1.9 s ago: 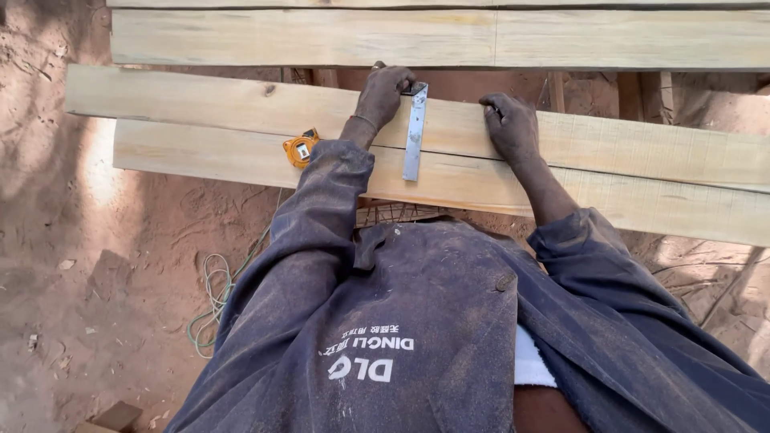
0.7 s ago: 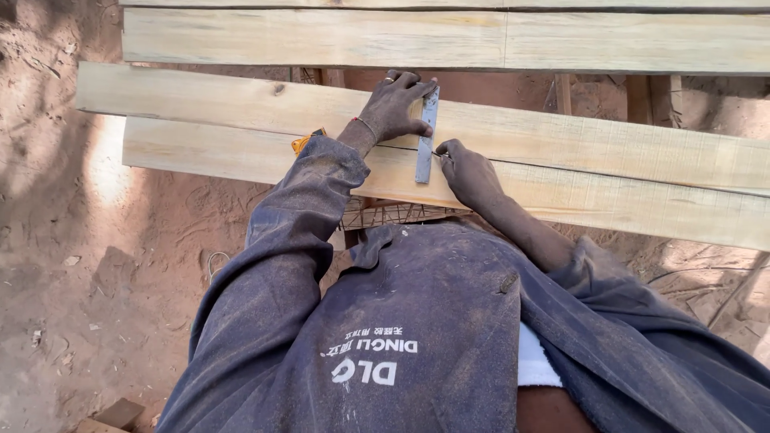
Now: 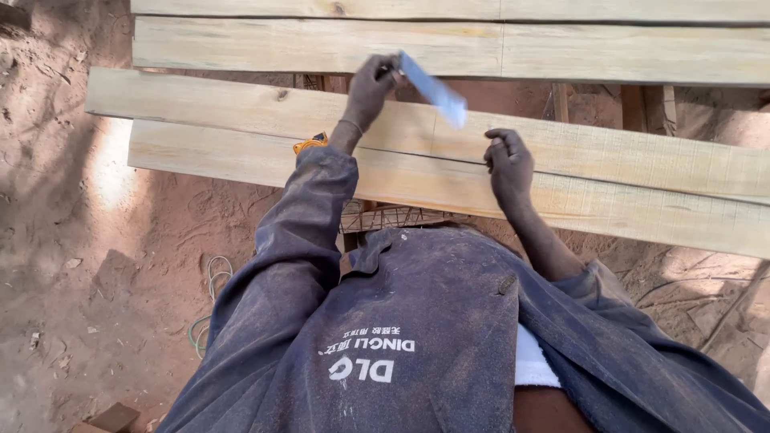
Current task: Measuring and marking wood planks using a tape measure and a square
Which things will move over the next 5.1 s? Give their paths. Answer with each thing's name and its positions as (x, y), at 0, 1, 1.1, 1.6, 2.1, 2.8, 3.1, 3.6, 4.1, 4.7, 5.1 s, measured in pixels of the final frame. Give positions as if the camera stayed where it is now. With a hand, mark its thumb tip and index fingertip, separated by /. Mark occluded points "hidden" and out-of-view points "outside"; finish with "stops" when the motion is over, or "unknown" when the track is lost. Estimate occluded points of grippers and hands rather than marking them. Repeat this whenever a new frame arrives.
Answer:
metal try square: (423, 82) (395, 16) stops
orange tape measure: (308, 146) (308, 146) (308, 146) (328, 143) (353, 140) (395, 205) (418, 193) (486, 191) (502, 199) (413, 187) (474, 187)
marking pen: (493, 141) (477, 110) (477, 112) (585, 181) (595, 161) hidden hidden hidden hidden hidden hidden
long pale wooden plank: (463, 188) (463, 188) (463, 188) (463, 188) (482, 175) (507, 182) (534, 166) (567, 170) (569, 163) stops
left hand: (396, 69)/(400, 64) (405, 42)/(405, 34) (404, 56)/(402, 35) (352, 157)/(312, 127) (354, 151)/(346, 137) (377, 180)/(381, 186) (398, 164)/(403, 172) (465, 178)/(471, 168) (486, 207)/(488, 164) (392, 174)/(386, 183) (452, 174)/(446, 180)
right hand: (497, 141)/(486, 138) (460, 141)/(464, 111) (460, 143)/(463, 113) (547, 194)/(571, 175) (564, 169)/(581, 155) (702, 191)/(703, 205) (704, 146)/(706, 167) (698, 149)/(719, 130) (480, 194)/(484, 180) (752, 166)/(761, 169) (595, 154)/(589, 160)

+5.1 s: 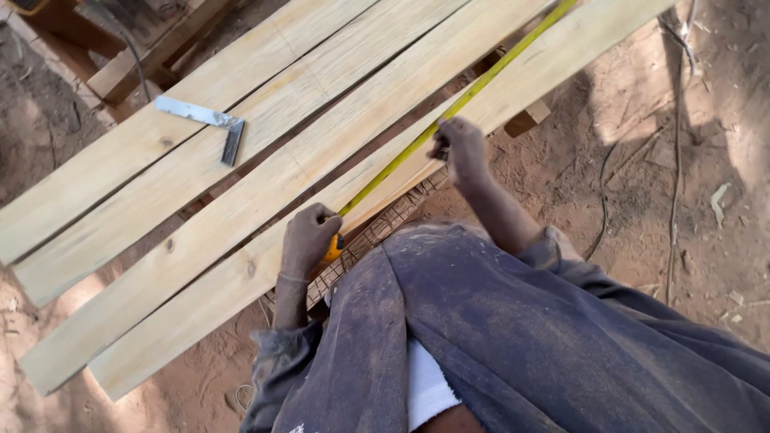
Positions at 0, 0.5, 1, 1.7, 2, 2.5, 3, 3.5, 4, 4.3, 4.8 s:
metal try square: (214, 120) (214, 120) (214, 120) (214, 120) (214, 120) (214, 120) (214, 120) (214, 120) (214, 120) (214, 120) (300, 142)
orange tape measure: (332, 247) (342, 249) (317, 250) (283, 252) (285, 252) (283, 251) (283, 251) (353, 236) (283, 208) (266, 212) (237, 218)
marking pen: hidden hidden hidden (385, 168) (398, 156) (398, 165) (398, 167) (405, 203) (414, 194) stops
left hand: (339, 221)/(339, 227) (348, 223)/(347, 232) (317, 224)/(315, 232) (284, 249)/(279, 252) (285, 250)/(280, 253) (285, 249)/(280, 253) (285, 250)/(280, 253) (366, 214)/(363, 211) (274, 181)/(272, 186) (256, 175)/(233, 168) (335, 174)/(337, 164)
right hand: (440, 124)/(438, 132) (549, 67)/(544, 70) (536, 90)/(545, 75) (382, 170)/(376, 167) (392, 157)/(389, 157) (393, 172)/(389, 168) (393, 173)/(389, 170) (398, 215)/(395, 212) (410, 202)/(406, 201) (406, 204)/(405, 206) (406, 192)/(403, 198)

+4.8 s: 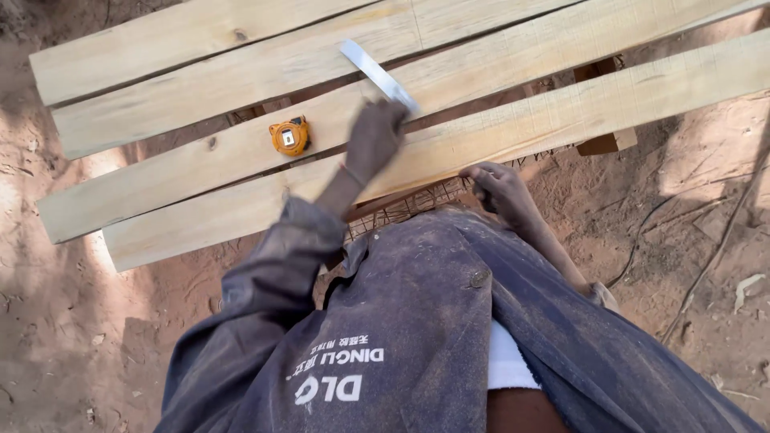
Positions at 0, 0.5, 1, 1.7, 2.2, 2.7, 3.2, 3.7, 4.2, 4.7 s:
metal try square: (383, 81) (439, 129) (439, 131) (437, 132) (434, 138) (438, 142) (443, 139) (348, 64) (339, 69) (339, 69)
orange tape measure: (289, 136) (289, 136) (289, 136) (289, 136) (289, 136) (289, 136) (289, 136) (289, 136) (299, 126) (309, 141)
marking pen: (474, 178) (474, 179) (474, 178) (490, 142) (494, 153) (499, 163) (504, 174) (507, 146) (510, 140) (552, 78)
left hand: (402, 126)/(407, 117) (452, 210)/(451, 181) (438, 200)/(450, 166) (438, 201)/(447, 169) (433, 199)/(444, 170) (433, 200)/(446, 170) (456, 210)/(453, 186) (358, 101)/(362, 100) (317, 128)/(287, 105) (319, 141)/(294, 120)
right hand: (472, 171)/(463, 176) (467, 177)/(469, 188) (460, 175)/(462, 188) (482, 135)/(477, 142) (469, 183)/(466, 179) (446, 108)/(452, 122) (494, 171)/(490, 173) (510, 142)/(504, 139) (516, 140)/(510, 136) (535, 97)/(538, 76)

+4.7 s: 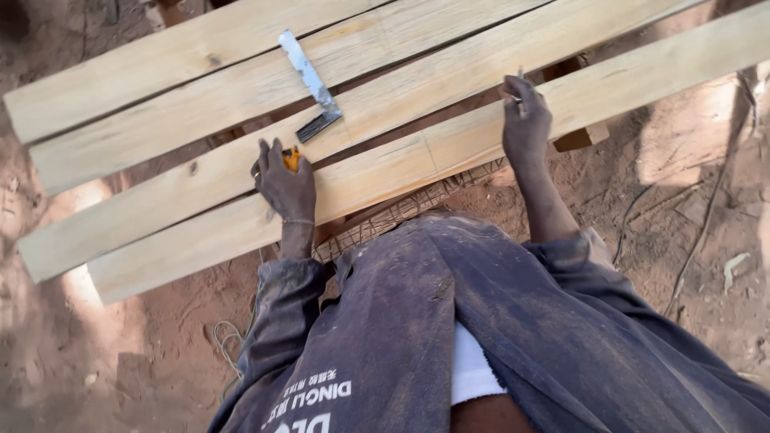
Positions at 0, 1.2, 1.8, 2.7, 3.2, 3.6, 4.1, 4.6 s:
marking pen: (520, 79) (504, 81) (503, 79) (501, 80) stops
right hand: (506, 99)/(506, 79) (494, 100)/(490, 86) (493, 101)/(490, 82) (492, 104)/(488, 86) stops

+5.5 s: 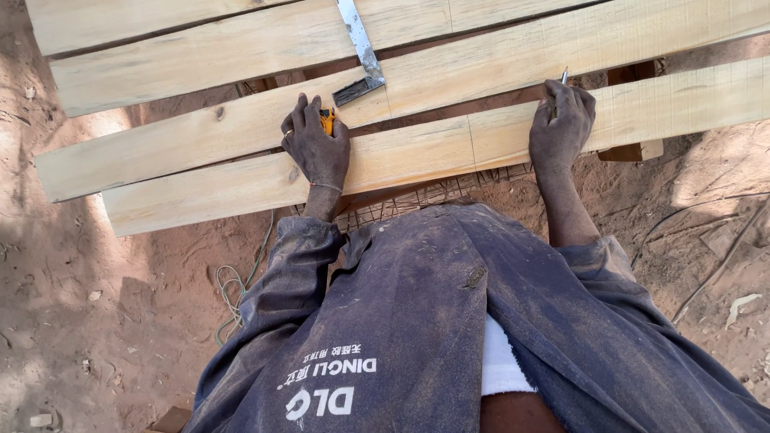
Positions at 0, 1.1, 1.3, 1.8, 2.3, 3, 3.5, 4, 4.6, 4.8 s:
orange tape measure: (326, 121) (327, 122) (327, 123) (315, 119) (312, 115) (306, 120) stops
marking pen: (564, 77) (565, 81) (549, 100) (410, 82) (400, 86) outside outside outside outside (485, 67)
left hand: (335, 122)/(318, 99) (337, 124)/(318, 100) (336, 124)/(319, 101) (339, 124)/(326, 94) (350, 114)/(337, 100) (335, 114)/(321, 103) stops
right hand: (547, 102)/(549, 84) (548, 104)/(550, 83) (540, 94)/(540, 80) (401, 86)/(401, 80) (392, 86)/(387, 88) outside outside outside outside (476, 64)/(474, 71)

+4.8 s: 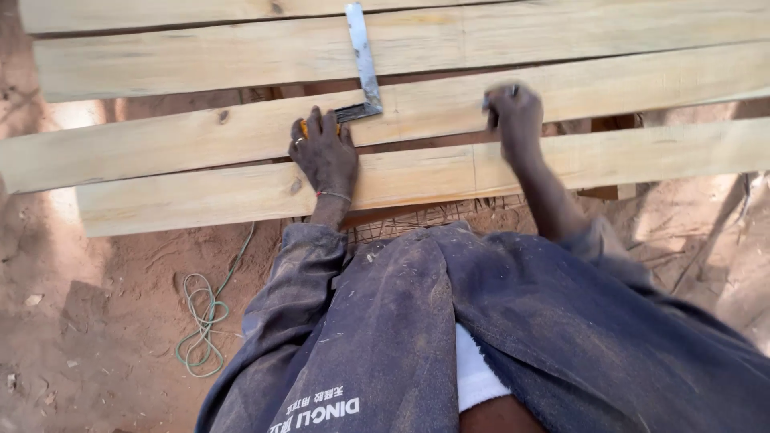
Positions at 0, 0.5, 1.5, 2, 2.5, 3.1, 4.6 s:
marking pen: (498, 99) (498, 160) (494, 153) (496, 154) (492, 159) (508, 152) (509, 155)
right hand: (491, 94)/(487, 101) (494, 160)/(488, 157) (489, 151)/(485, 150) (491, 152)/(486, 150) (489, 154)/(484, 153) (499, 155)/(494, 154) (509, 153)/(504, 152)

